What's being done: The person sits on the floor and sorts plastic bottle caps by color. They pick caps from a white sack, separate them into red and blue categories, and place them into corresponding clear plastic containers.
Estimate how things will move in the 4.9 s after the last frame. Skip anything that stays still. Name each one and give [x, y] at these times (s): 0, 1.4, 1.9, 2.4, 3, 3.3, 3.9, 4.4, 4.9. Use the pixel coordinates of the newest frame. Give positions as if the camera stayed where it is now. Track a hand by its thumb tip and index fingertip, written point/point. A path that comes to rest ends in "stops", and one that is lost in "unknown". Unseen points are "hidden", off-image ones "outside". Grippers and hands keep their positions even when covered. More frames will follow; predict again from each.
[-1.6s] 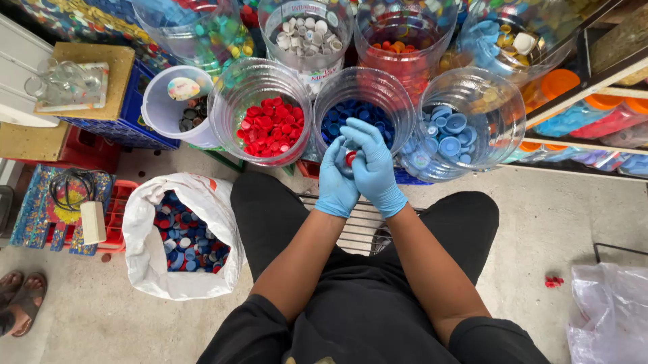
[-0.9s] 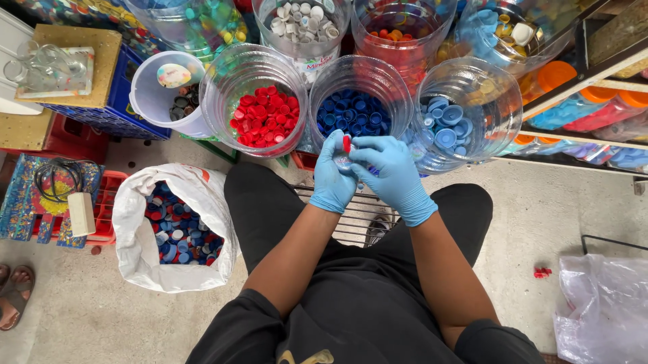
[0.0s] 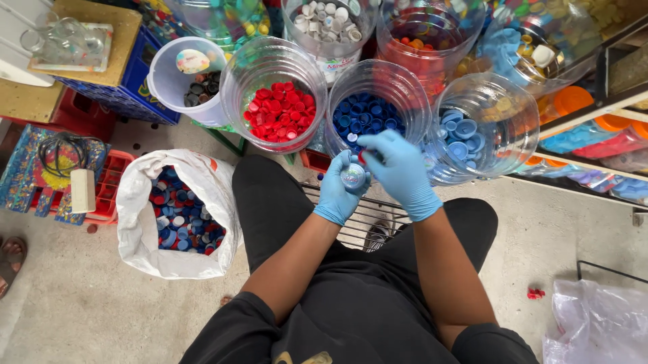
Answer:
large light blue cap with printed label: [352, 177] [343, 185] [336, 179] [344, 181] [355, 177] [359, 174] [365, 165] [509, 88] [506, 116]
light blue bottle cap: hidden hidden hidden [348, 157] [518, 66] hidden hidden hidden hidden
left hand: [350, 155]/[350, 154] [340, 160]/[339, 159] [331, 154]/[328, 154] [338, 152]/[339, 143] [353, 154]/[359, 155] [350, 153]/[361, 149] [339, 147]/[364, 142] [364, 177]/[367, 148] [362, 168]/[367, 155]

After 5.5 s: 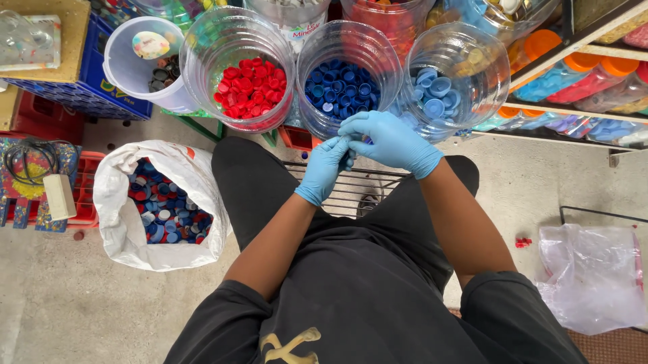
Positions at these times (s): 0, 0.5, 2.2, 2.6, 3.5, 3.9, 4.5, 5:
handful of mixed bottle caps: hidden hidden hidden hidden hidden [160, 176] [157, 193] [157, 205]
left hand: [351, 137]/[355, 140] [347, 147]/[352, 155] [193, 139]/[223, 129] [132, 214]/[144, 208] [163, 197]/[180, 192] [145, 174]/[159, 171] [136, 190]/[146, 191] [151, 194]/[153, 202]
right hand: [349, 145]/[343, 137] [342, 134]/[338, 133] outside outside [354, 200]/[352, 173] [353, 195]/[351, 177] [347, 191]/[347, 175] [343, 189]/[341, 173]

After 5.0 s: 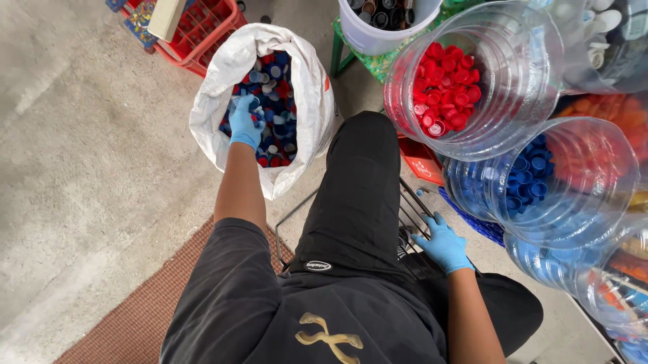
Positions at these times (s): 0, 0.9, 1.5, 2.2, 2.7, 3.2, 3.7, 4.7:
handful of mixed bottle caps: [253, 111] [238, 122] [270, 124] [461, 237] [464, 244] [455, 255] [465, 254] [483, 251]
teal-blue bottle cap: hidden hidden hidden [478, 247] [598, 346] outside outside hidden
left hand: [256, 97]/[251, 105] [240, 103]/[245, 108] [275, 104]/[270, 105] [493, 233]/[484, 230] [492, 242]/[482, 240] [480, 254]/[473, 254] [483, 266]/[469, 263] [492, 273]/[479, 256]
right hand: [414, 235]/[422, 218] [413, 232]/[423, 214] [417, 230]/[423, 210] [476, 251]/[487, 255] [604, 341]/[609, 348] outside outside [535, 281]/[555, 269]

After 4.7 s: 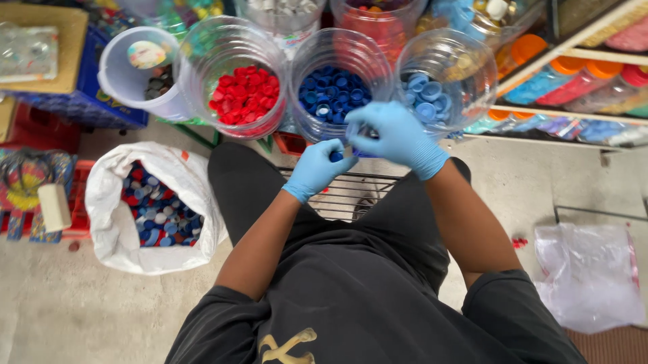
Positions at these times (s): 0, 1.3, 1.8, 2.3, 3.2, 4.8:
handful of mixed bottle caps: [336, 156] [344, 167] [339, 169] [326, 177] [321, 173] [309, 176]
dark blue bottle cap: hidden hidden [348, 159] [452, 88] hidden hidden
left hand: [353, 163]/[341, 161] [348, 145]/[358, 146] [327, 142]/[355, 147] [339, 160]/[340, 159] [326, 145]/[338, 141] [306, 146]/[334, 158]
right hand: [352, 139]/[349, 122] [349, 161]/[345, 138] [336, 165]/[331, 142] [432, 103]/[449, 71] [356, 124]/[348, 106] [344, 37]/[360, 40]

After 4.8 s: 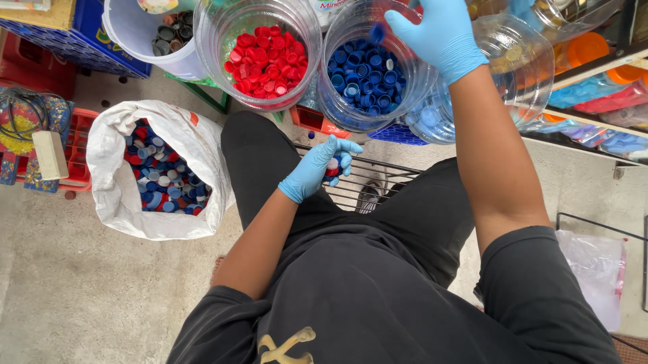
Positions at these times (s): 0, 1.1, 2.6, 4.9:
handful of mixed bottle caps: [332, 168] [318, 147] [309, 149] [323, 139]
left hand: [334, 136]/[360, 151] [318, 117]/[340, 132] [315, 123]/[331, 134] [317, 111]/[334, 118]
right hand: [393, 13]/[410, 19] [386, 50]/[376, 49] [399, 79]/[395, 79] [376, 22]/[369, 17]

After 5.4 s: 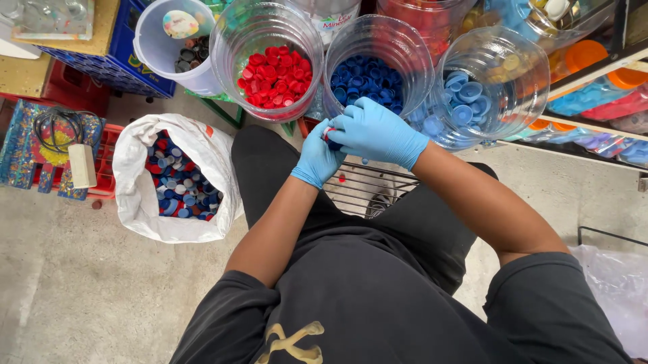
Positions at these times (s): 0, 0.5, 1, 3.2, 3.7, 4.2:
handful of mixed bottle caps: [331, 138] [340, 140] [342, 142] [308, 131] [321, 127] [319, 125]
dark blue bottle cap: [333, 145] [348, 115] [397, 37] hidden hidden hidden
dark blue bottle cap: hidden hidden [349, 149] [313, 139] [330, 130] [331, 126]
left hand: [330, 116]/[343, 118] [332, 116]/[344, 121] [333, 121]/[347, 130] [302, 118]/[313, 115] [313, 116]/[324, 115] [311, 114]/[315, 127]
right hand: [343, 150]/[338, 136] [348, 126]/[350, 104] [397, 48]/[403, 28] unknown

